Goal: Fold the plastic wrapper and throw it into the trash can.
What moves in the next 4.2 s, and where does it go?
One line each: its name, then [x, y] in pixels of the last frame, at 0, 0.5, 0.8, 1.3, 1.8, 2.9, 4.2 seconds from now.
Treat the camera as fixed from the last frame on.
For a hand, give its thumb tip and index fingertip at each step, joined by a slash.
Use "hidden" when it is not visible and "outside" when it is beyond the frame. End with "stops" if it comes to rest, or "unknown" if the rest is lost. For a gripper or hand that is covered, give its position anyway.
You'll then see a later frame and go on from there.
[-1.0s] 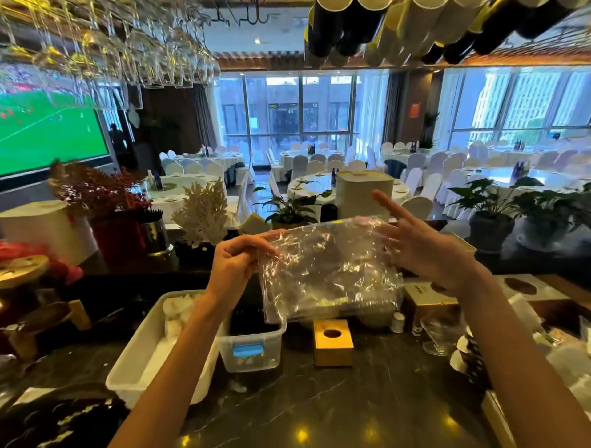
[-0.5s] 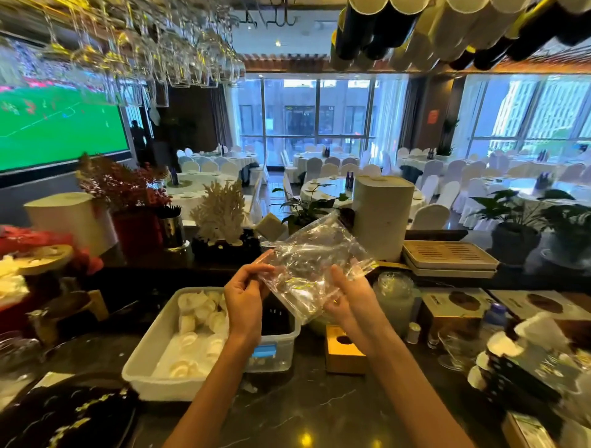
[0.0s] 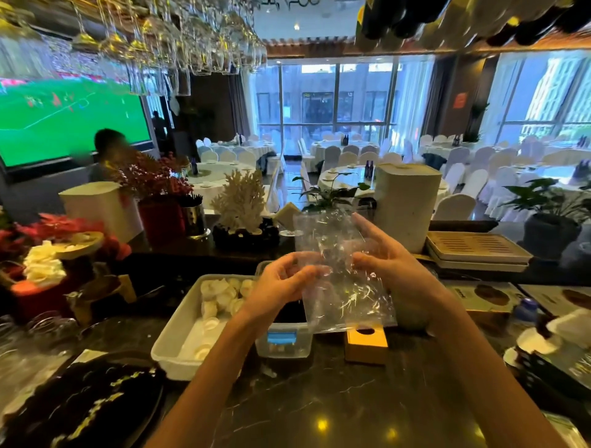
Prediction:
clear plastic wrapper: [342, 272] [360, 274] [364, 295] [329, 324] [335, 323] outside outside
left hand: [318, 267]/[319, 256] [326, 273]/[336, 259] [321, 278]/[334, 263] [287, 304]/[304, 303] [314, 323]/[314, 299] outside outside
right hand: [351, 254]/[356, 214] [393, 278]/[385, 259] [399, 282]/[394, 276] [350, 300]/[344, 280] [354, 318]/[366, 278] outside outside

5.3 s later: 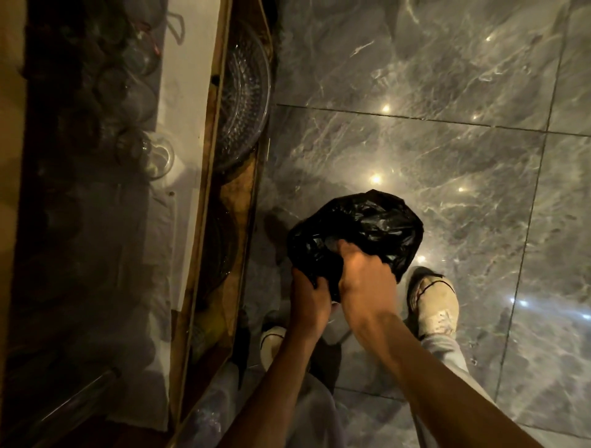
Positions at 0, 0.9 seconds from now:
right hand: [345, 265]/[339, 235] [323, 256]/[340, 217]

